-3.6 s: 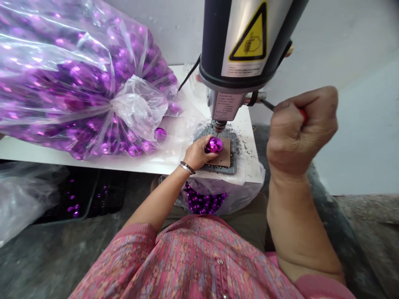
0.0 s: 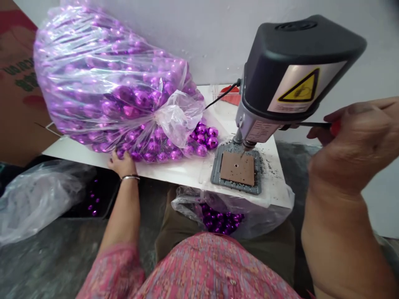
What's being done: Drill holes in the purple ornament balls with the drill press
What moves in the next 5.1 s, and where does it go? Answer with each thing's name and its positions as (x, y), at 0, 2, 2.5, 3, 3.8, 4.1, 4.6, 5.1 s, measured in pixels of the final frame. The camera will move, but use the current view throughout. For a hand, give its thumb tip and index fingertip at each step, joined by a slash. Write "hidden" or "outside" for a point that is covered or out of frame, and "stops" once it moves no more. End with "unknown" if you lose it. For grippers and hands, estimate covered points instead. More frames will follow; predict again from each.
purple ornament ball: (201, 150) (228, 160) (240, 158) (244, 162) (243, 163) (243, 163) (239, 165) (239, 240)
drill press feed lever with red grip: (329, 126) (335, 79) hidden hidden (319, 148) (307, 143) (329, 121) (327, 124)
large clear bag of purple balls: (115, 90) (148, 102) stops
left hand: (128, 151)/(122, 143) (228, 159)/(221, 156) (238, 165)/(231, 152) (239, 170)/(237, 152) (239, 170)/(238, 152) (240, 170)/(239, 153) (239, 172)/(239, 156) (220, 156)/(223, 145)
right hand: (366, 108)/(335, 119) (374, 29)/(371, 60) unknown

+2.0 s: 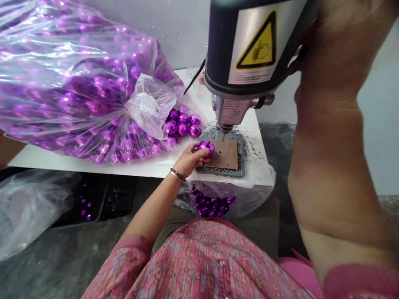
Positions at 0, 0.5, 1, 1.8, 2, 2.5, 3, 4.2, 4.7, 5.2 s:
purple ornament ball: (206, 149) (220, 145) (224, 149) (222, 150) (222, 150) (218, 152) (219, 227) hidden hidden hidden
purple ornament ball: (195, 130) (195, 130) (195, 130) (195, 130) (195, 130) (195, 130) (195, 130) (212, 148) (218, 147) (221, 148)
drill press feed lever with red grip: (304, 46) hidden hidden (289, 125) (279, 122) (298, 95) (296, 98) (301, 54) (301, 60) (302, 67)
left hand: (210, 147)/(205, 145) (221, 152)/(215, 140) (224, 157)/(221, 139) (224, 157)/(222, 139) (224, 157)/(222, 140) (223, 159)/(222, 143) (203, 146)/(206, 133) (214, 152)/(209, 142) (218, 154)/(219, 145) (223, 156)/(223, 138)

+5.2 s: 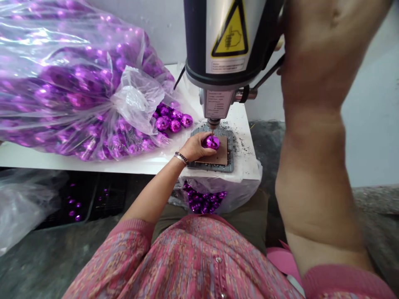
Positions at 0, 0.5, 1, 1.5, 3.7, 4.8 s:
purple ornament ball: (211, 144) (213, 143) (213, 144) (210, 160) hidden hidden
drill press feed lever with red grip: (281, 61) (265, 112) (255, 121) (281, 75) (282, 53) (261, 117)
left hand: (213, 151)/(213, 134) (213, 152)/(215, 134) (214, 152)/(215, 135) (202, 157)/(207, 145) (213, 153)/(214, 134) (213, 153)/(214, 135)
right hand: outside/(266, 35) (272, 114)/(261, 91) (264, 124)/(254, 110) (308, 22)/(267, 37) outside/(270, 30) (269, 118)/(258, 104)

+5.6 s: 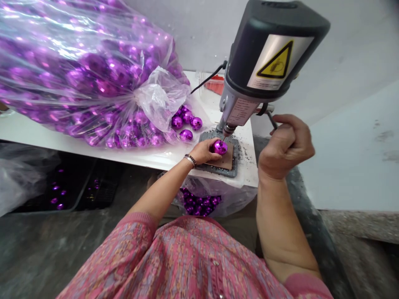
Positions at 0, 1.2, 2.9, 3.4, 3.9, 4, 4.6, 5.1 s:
purple ornament ball: (186, 135) (186, 135) (212, 143) (216, 145) (219, 146) stops
drill press feed lever with red grip: (276, 127) (292, 108) hidden hidden hidden (289, 109) (277, 125) (276, 127)
left hand: (219, 157)/(221, 144) (160, 151)/(163, 148) (213, 144)/(213, 139) (220, 149)/(219, 141) (222, 154)/(219, 140) (222, 154)/(220, 141) stops
right hand: (286, 125)/(273, 117) (318, 87)/(286, 80) unknown

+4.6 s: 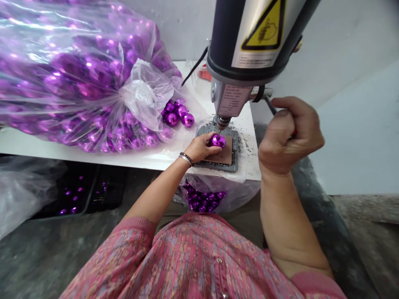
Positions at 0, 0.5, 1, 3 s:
purple ornament ball: (218, 142) (218, 143) (210, 191) hidden
purple ornament ball: (188, 120) (188, 120) (188, 120) (218, 142)
drill press feed lever with red grip: (276, 113) (275, 115) (300, 81) hidden
left hand: (219, 149)/(219, 135) (220, 150)/(220, 136) (203, 150)/(205, 138) (219, 151)/(216, 134)
right hand: (285, 115)/(268, 103) (290, 109)/(268, 103) (326, 35)/(284, 51) unknown

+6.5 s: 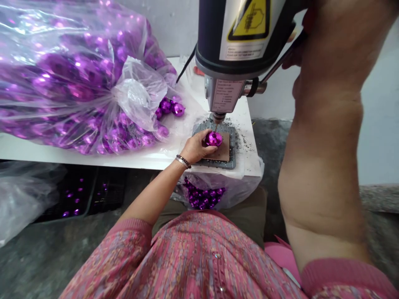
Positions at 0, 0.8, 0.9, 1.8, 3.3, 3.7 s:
purple ornament ball: (179, 110) (179, 110) (179, 110) (178, 108) (212, 137) (215, 139)
drill press feed lever with red grip: (299, 40) (268, 112) (267, 113) (296, 77) (300, 24) (304, 33)
left hand: (214, 148)/(213, 131) (213, 149)/(213, 132) (213, 148)/(214, 133) (180, 112)/(178, 106) (211, 145)/(212, 133) (215, 148)/(216, 131)
right hand: outside/(324, 17) (275, 115)/(260, 101) (269, 120)/(256, 107) (323, 35)/(274, 59) outside/(281, 10) outside/(282, 19)

